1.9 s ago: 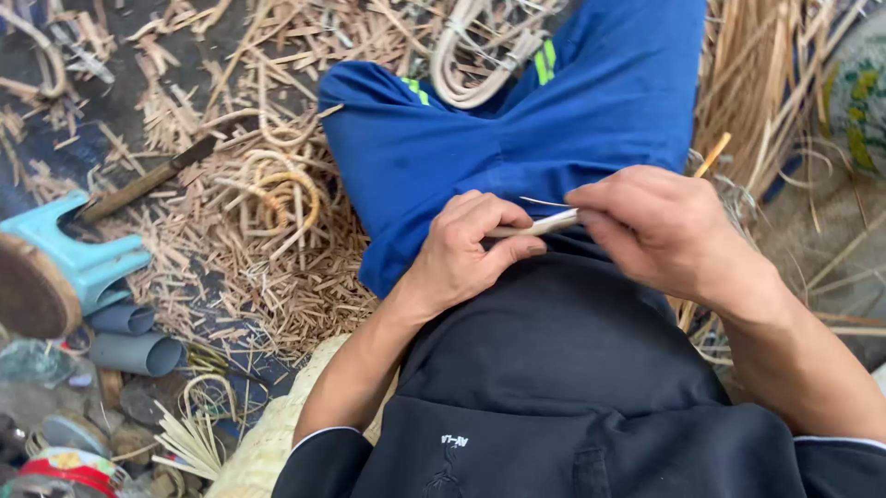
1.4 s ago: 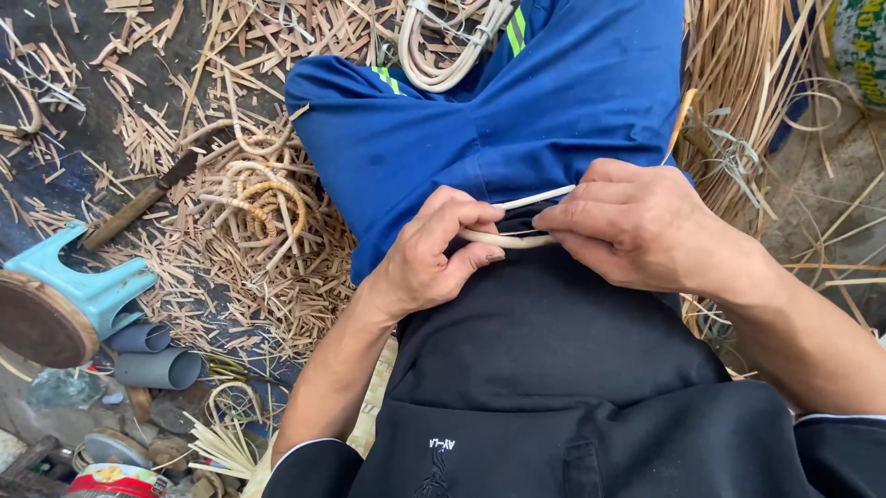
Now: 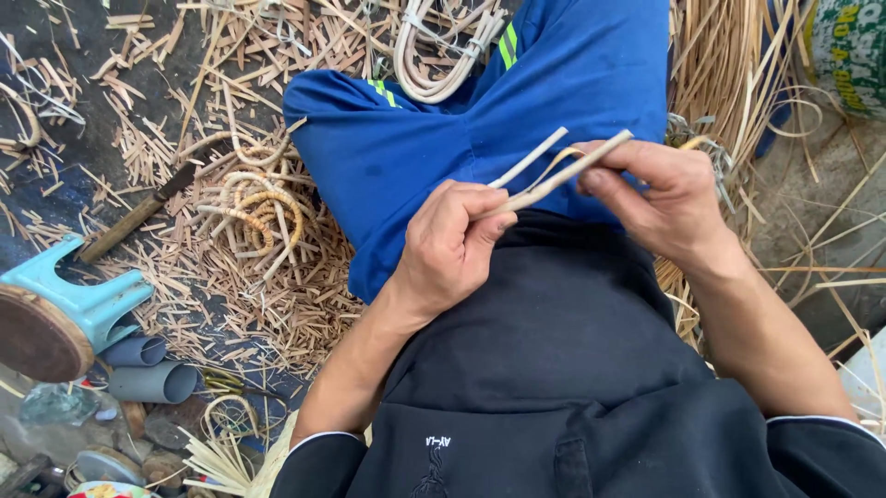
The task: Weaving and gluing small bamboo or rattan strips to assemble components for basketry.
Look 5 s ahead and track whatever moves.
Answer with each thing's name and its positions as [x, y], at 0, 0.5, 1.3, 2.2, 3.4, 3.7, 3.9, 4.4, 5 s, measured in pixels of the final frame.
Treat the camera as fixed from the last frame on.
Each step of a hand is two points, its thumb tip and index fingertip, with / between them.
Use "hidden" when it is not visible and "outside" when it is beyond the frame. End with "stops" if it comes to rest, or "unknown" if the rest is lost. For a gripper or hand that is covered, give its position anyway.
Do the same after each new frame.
pale U-shaped rattan rod: [515, 203] [511, 193] [510, 185] hidden [505, 187] [515, 191] [496, 177] [491, 162] [515, 196]
thin flat orange rattan strip: [568, 154] [676, 181] [545, 233] [671, 164] [551, 199] [566, 145] [598, 114] [627, 95] [600, 161]
left hand: [513, 213]/[495, 199] [507, 206]/[495, 193] [501, 192]/[494, 182] [498, 193]/[494, 188] [500, 197]/[495, 190] [500, 193]/[503, 190] [485, 182]/[478, 178] [480, 171]/[478, 168] [502, 207]/[494, 200]
right hand: [584, 179]/[582, 148] [543, 181]/[537, 170] [577, 240]/[539, 223] [528, 208]/[509, 195] [489, 157]/[498, 145] [493, 166]/[516, 175] [533, 115]/[542, 107] [506, 197]/[493, 188] [500, 165]/[503, 159]

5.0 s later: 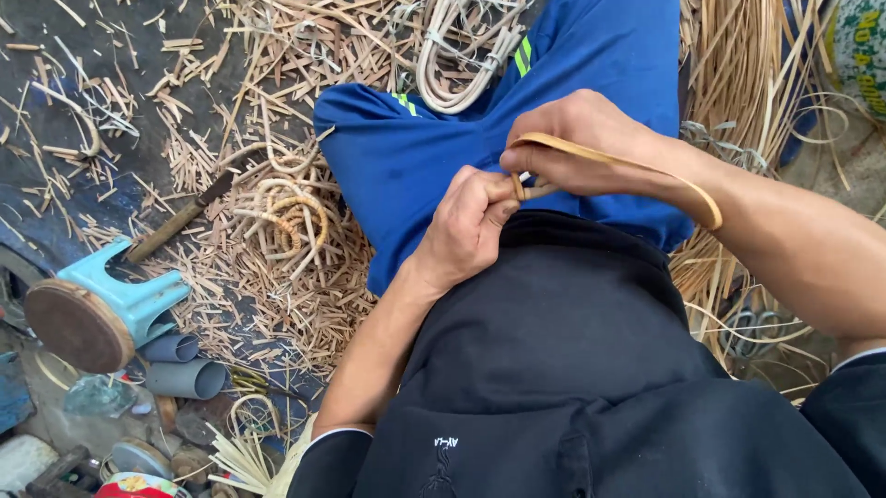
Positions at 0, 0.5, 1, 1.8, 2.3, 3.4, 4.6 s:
thin flat orange rattan strip: [609, 159] [619, 139] [642, 53] [654, 109] [620, 160] [657, 115] [671, 80]
left hand: [514, 203]/[506, 195] [516, 203]/[515, 197] [503, 191]/[508, 181] [526, 205]/[525, 199] [516, 207]/[512, 193] [513, 191]/[516, 180] [504, 200]/[508, 190]
right hand: [511, 163]/[515, 158] [515, 160]/[524, 166] [668, 70]/[674, 68] [550, 197]/[529, 190] [520, 171]/[527, 186] [568, 177]/[556, 171] [759, 45]/[786, 40]

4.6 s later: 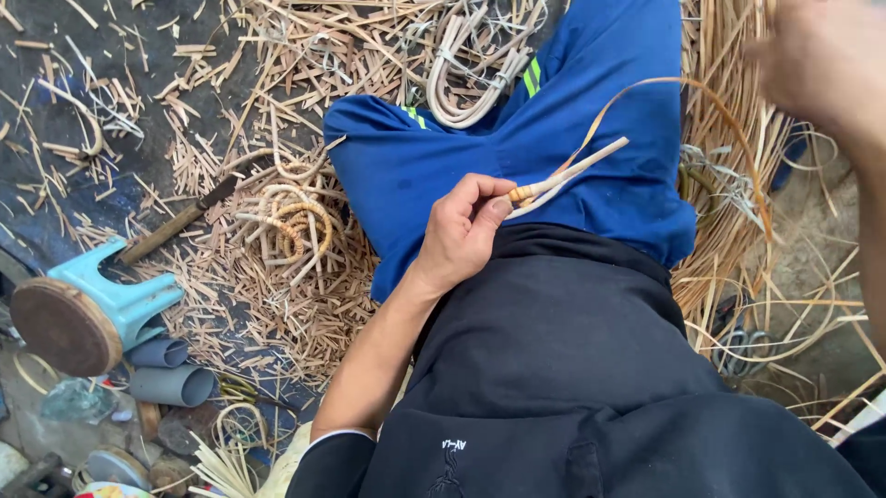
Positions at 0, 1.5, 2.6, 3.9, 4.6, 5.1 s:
pale U-shaped rattan rod: [521, 195] [533, 204] [517, 197] [534, 180] [538, 183] [553, 215]
thin flat orange rattan strip: [671, 79] [594, 90] [588, 306] [677, 132] [608, 294] [592, 191]
left hand: [504, 197]/[507, 187] [522, 203]/[525, 187] [513, 198]/[525, 185] [523, 185]/[529, 177] [530, 186]/[534, 180] [541, 225]/[536, 214]
right hand: [752, 49]/[777, 44] [523, 175]/[534, 186] [541, 223]/[525, 208] [587, 178]/[592, 181] [575, 227]/[546, 201] [538, 179]/[546, 184]

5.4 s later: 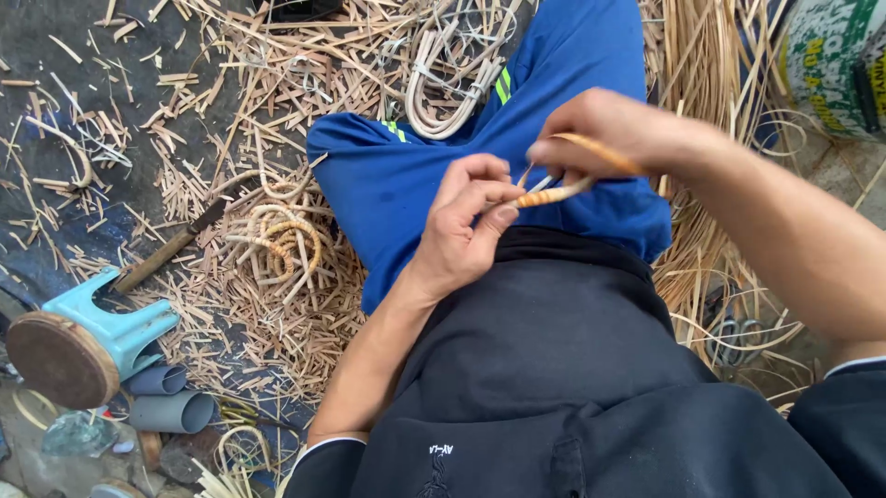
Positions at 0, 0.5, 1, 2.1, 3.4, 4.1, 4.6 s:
pale U-shaped rattan rod: [521, 202] [516, 180] [521, 179] [542, 195] [523, 167] [521, 167] [535, 180]
thin flat orange rattan strip: [595, 148] [664, 151] [618, 307] [581, 256] [663, 136] [638, 328] [601, 300]
left hand: [514, 206]/[517, 190] [504, 183]/[509, 176] [508, 184]/[512, 179] [524, 200]/[523, 190] [508, 181]/[516, 168] [507, 172]/[515, 160] [525, 183]/[534, 173]
right hand: [537, 152]/[548, 162] [677, 169]/[675, 173] [643, 313]/[636, 310] [539, 158]/[549, 163] [714, 121]/[710, 126] [678, 344]/[657, 342] [556, 217]/[533, 206]

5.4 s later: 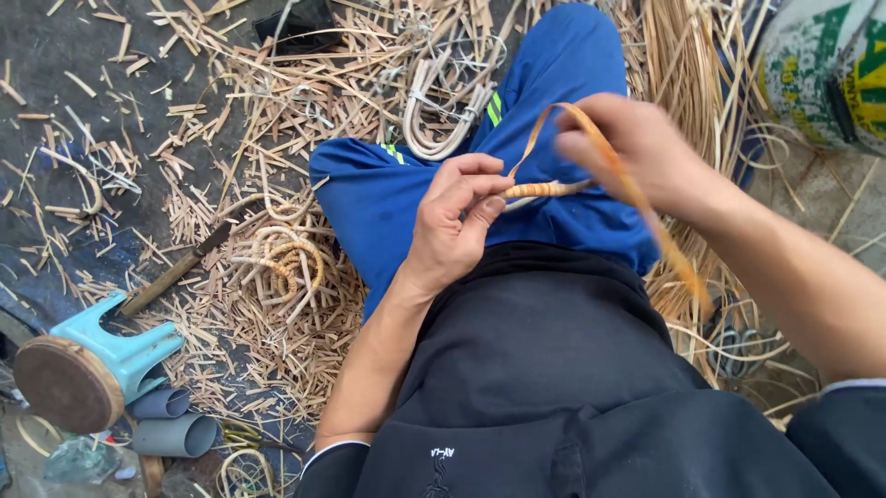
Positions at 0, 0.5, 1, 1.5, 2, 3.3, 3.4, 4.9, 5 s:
pale U-shaped rattan rod: [514, 191] [507, 178] [513, 181] [522, 179] [533, 202] [523, 176] [515, 176] [530, 168] [528, 170]
thin flat orange rattan strip: [602, 145] [668, 147] [606, 186] [596, 315] [563, 275] [525, 237] [518, 233] [723, 305] [760, 288]
left hand: [505, 198]/[511, 182] [496, 186]/[506, 173] [503, 186]/[510, 174] [513, 187]/[517, 178] [526, 213]/[525, 205] [509, 187]/[514, 179] [506, 185]/[511, 177] [518, 180]/[523, 172] [516, 179]/[520, 170]
right hand: [564, 140]/[564, 129] [700, 159]/[690, 140] [669, 174]/[662, 172] [545, 222]/[523, 205] [523, 171]/[532, 172] [549, 263]/[539, 217] [563, 270]/[544, 237] [803, 343]/[756, 309] [867, 330]/[833, 328]

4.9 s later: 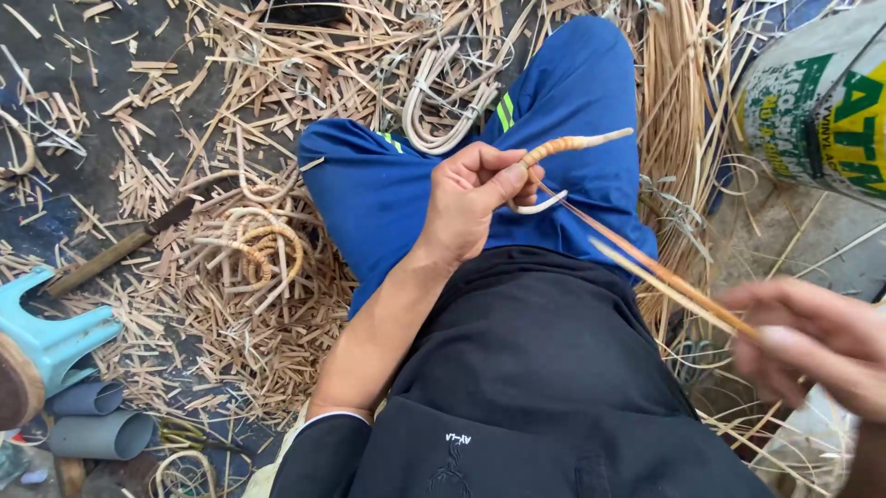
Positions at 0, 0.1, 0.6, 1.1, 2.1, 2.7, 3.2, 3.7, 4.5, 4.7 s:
pale U-shaped rattan rod: [530, 158] [529, 159] [544, 182] [556, 203] [559, 198] [548, 177] [547, 193] [563, 200] [553, 190] [565, 201]
thin flat orange rattan strip: [699, 297] [723, 282] [602, 300] [689, 197] [692, 124] [609, 275] [611, 281] [692, 132] [601, 286] [652, 203]
left hand: [518, 169]/[522, 161] [516, 168]/[520, 159] [535, 189]/[541, 180] [544, 213]/[536, 205] [545, 205]/[549, 189] [537, 185]/[538, 180] [551, 207]/[549, 200] [550, 200]/[559, 186] [545, 191]/[557, 182] [557, 202]/[559, 193]
right hand: [773, 332]/[729, 300] [816, 319]/[786, 317] [568, 233]/[545, 214] [551, 175]/[558, 177] [542, 165]/[546, 184] [678, 212]/[681, 198] [560, 202]/[563, 188] [553, 164]/[558, 179] [561, 199]/[563, 194] [562, 197]/[571, 180]

